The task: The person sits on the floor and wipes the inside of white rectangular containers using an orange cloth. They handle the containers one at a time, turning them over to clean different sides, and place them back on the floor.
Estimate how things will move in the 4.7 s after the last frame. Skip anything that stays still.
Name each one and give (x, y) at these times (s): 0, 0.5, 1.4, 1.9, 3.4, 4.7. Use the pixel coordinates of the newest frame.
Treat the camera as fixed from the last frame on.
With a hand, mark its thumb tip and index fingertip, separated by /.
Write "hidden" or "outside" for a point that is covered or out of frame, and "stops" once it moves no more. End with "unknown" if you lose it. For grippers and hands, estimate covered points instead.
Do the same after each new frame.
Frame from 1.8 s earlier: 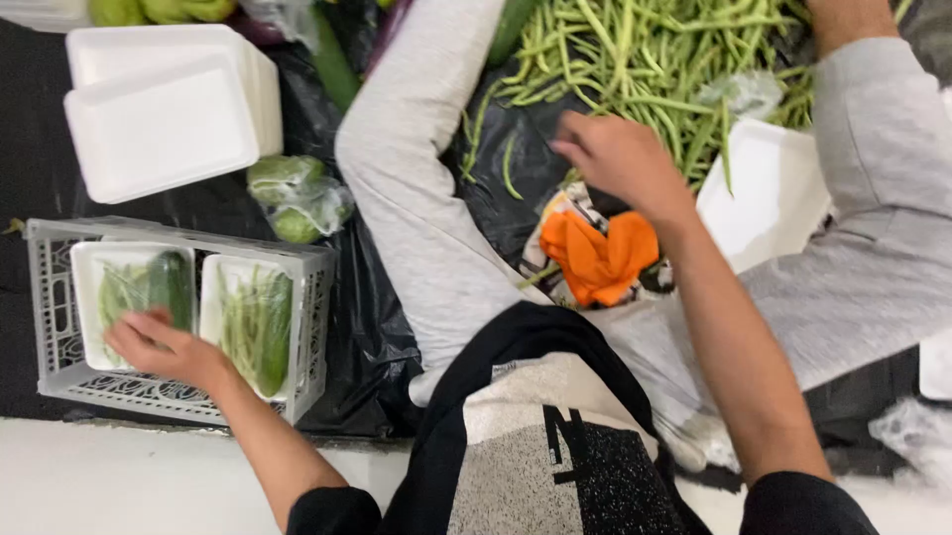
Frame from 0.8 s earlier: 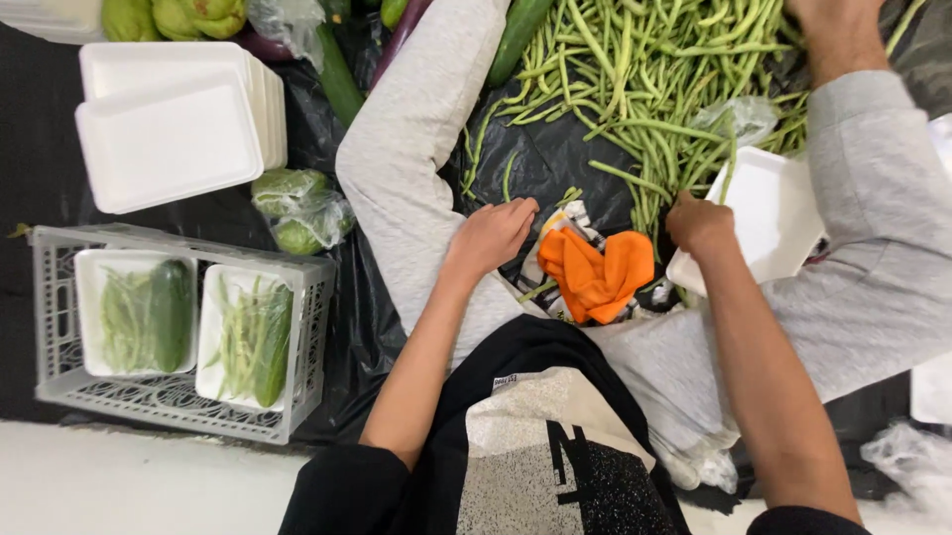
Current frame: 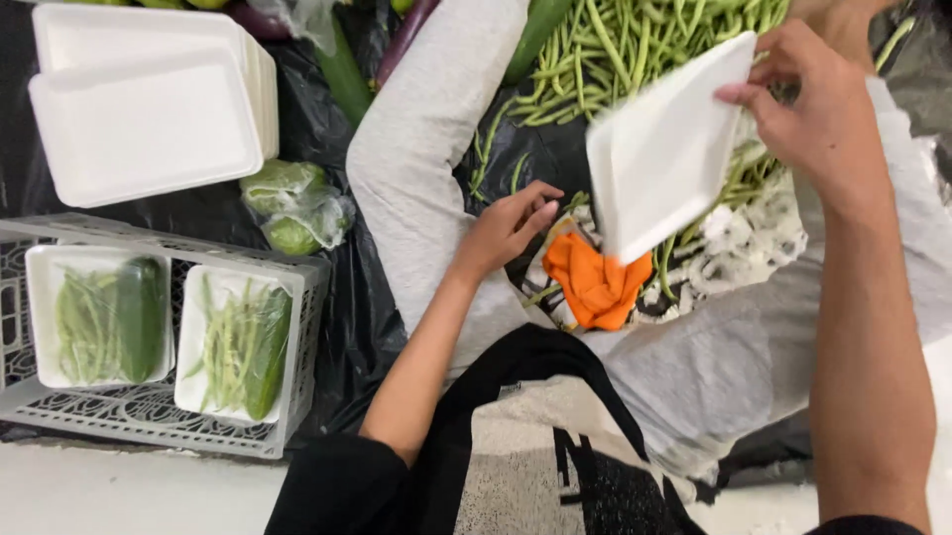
white foam tray: (669, 146) (592, 173) (661, 151) (681, 187) (611, 135) (633, 183)
white foam tray: hidden hidden (597, 168) outside stops
orange cloth: (597, 279) (597, 279) (597, 279) (597, 279) (591, 284) (644, 164)
left hand: (552, 207)/(565, 201) (527, 169)/(527, 155) (556, 167)/(525, 149) (579, 79)/(582, 106) (532, 99)/(529, 90) (564, 157)/(545, 157)
right hand: (730, 93)/(760, 56) (639, 146)/(667, 135) (703, 137)/(704, 126) (726, 158)/(730, 142) (607, 300)/(584, 279) (623, 189)/(628, 157)

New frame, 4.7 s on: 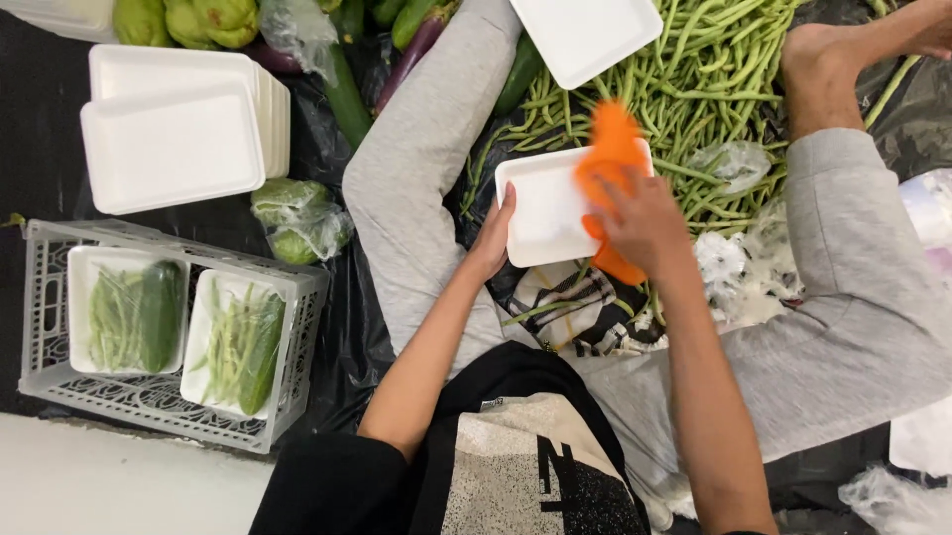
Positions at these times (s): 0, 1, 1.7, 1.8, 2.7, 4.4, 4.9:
white foam tray: (573, 202) (582, 212) (578, 214) (582, 214) (570, 190) (475, 161) (496, 173)
white foam tray: (582, 18) (582, 18) (582, 18) (582, 18) (582, 18) (663, 17) outside
orange cloth: (614, 186) (558, 204) (587, 205) (562, 219) (654, 139) (774, 102) (732, 121)
left hand: (518, 177)/(515, 178) (540, 175)/(546, 179) (528, 187)/(524, 184) (524, 192)/(520, 188) (493, 183)/(516, 178) (409, 160)/(398, 132) (438, 166)/(430, 143)
right hand: (590, 210)/(597, 179) (544, 208)/(569, 175) (580, 208)/(596, 184) (560, 218)/(573, 194) (670, 108)/(660, 113) (779, 53)/outside unknown

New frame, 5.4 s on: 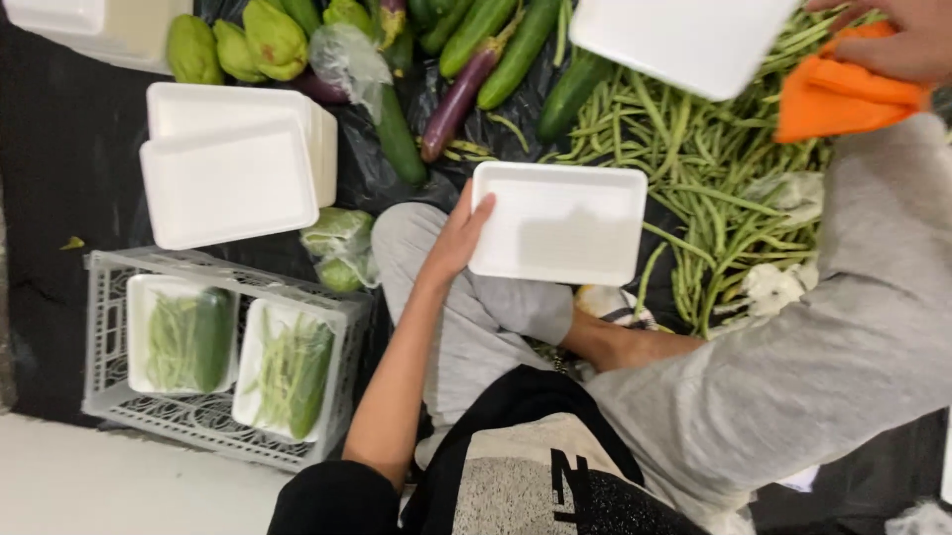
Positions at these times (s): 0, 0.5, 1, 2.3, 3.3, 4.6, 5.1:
white foam tray: (558, 223) (587, 190) (597, 209) (613, 225) stops
orange cloth: (770, 194) (723, 215) (685, 140) (596, 207) (655, 209) (612, 195) (573, 224)
left hand: (496, 190)/(486, 172) (525, 195)/(519, 171) (537, 202)/(543, 191) (539, 198)/(536, 176) (545, 203)/(544, 183) (537, 204)/(541, 184) (533, 200)/(537, 183)

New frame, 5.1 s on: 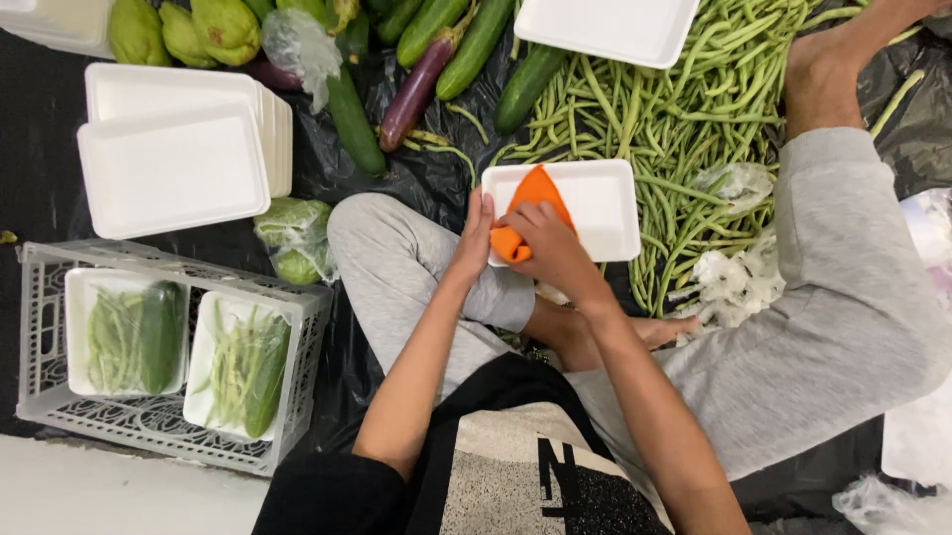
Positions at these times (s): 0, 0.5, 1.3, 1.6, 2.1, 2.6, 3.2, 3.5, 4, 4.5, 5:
white foam tray: (561, 214) (561, 225) (579, 233) (574, 231) (572, 224) (575, 233) (575, 236) (576, 234) (574, 241) stops
orange cloth: (531, 215) (543, 207) (544, 243) (564, 192) (558, 220) (538, 245) (542, 220) (569, 230) (542, 219) (561, 211) (569, 212)
left hand: (490, 191)/(495, 175) (497, 193)/(499, 179) (504, 201)/(513, 189) (498, 202)/(507, 194) (499, 195)/(508, 186) (500, 198)/(510, 187) (499, 201)/(512, 193) (501, 198)/(513, 188) (505, 201)/(519, 193) stops
right hand: (505, 259)/(503, 223) (524, 244)/(516, 204) (544, 283)/(511, 258) (549, 209)/(529, 189) (542, 249)/(523, 222) (521, 278)/(501, 253) (522, 263)/(509, 232) (544, 253)/(534, 226) (528, 269)/(511, 238) (542, 252)/(528, 216) (549, 244)/(534, 209)

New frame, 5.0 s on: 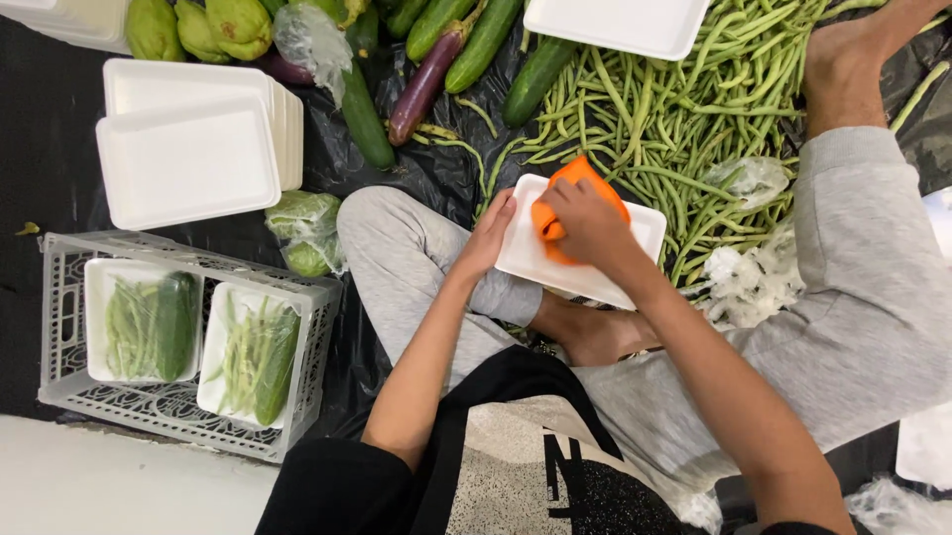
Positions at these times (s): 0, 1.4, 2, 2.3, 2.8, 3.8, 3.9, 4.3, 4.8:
white foam tray: (580, 242) (594, 215) (597, 238) (604, 245) (599, 247) (598, 241) (600, 235) (612, 230) (601, 239)
orange cloth: (577, 210) (635, 214) (568, 212) (609, 220) (598, 224) (578, 225) (581, 219) (648, 218) (578, 217)
left hand: (512, 201)/(526, 192) (527, 192)/(524, 165) (535, 215)/(532, 197) (543, 225)/(538, 192) (542, 253)/(546, 236) (534, 241)/(532, 211) (538, 233)/(534, 203) (549, 219)/(540, 203) (536, 235)/(529, 204)
right hand: (556, 241)/(541, 206) (630, 230)/(654, 204) (543, 238)/(562, 209) (595, 240)/(596, 208) (566, 238)/(585, 214) (554, 244)/(560, 227) (561, 240)/(561, 221) (636, 226)/(642, 210) (552, 243)/(554, 214)

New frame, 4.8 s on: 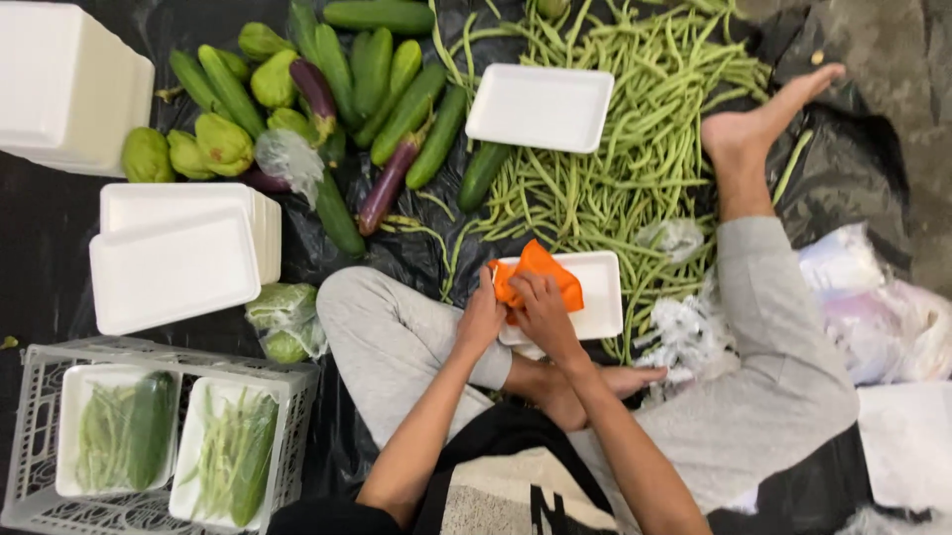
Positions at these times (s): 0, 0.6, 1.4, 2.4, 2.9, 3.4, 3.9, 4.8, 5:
orange cloth: (534, 279) (590, 279) (569, 284) (545, 282) (577, 275) (535, 276) (542, 275) (524, 274) (535, 274)
left hand: (498, 299)/(489, 273) (511, 302)/(499, 293) (508, 295)/(496, 260) (507, 298)/(495, 256) (504, 289)/(492, 252) (495, 287)/(485, 251) (499, 287)/(490, 258) stops
right hand: (514, 306)/(512, 279) (572, 296)/(595, 273) (546, 298)/(558, 274) (523, 298)/(530, 273) (560, 284)/(575, 267) (520, 297)/(523, 266) (529, 285)/(539, 262) (508, 288)/(513, 266) (526, 289)/(527, 263)

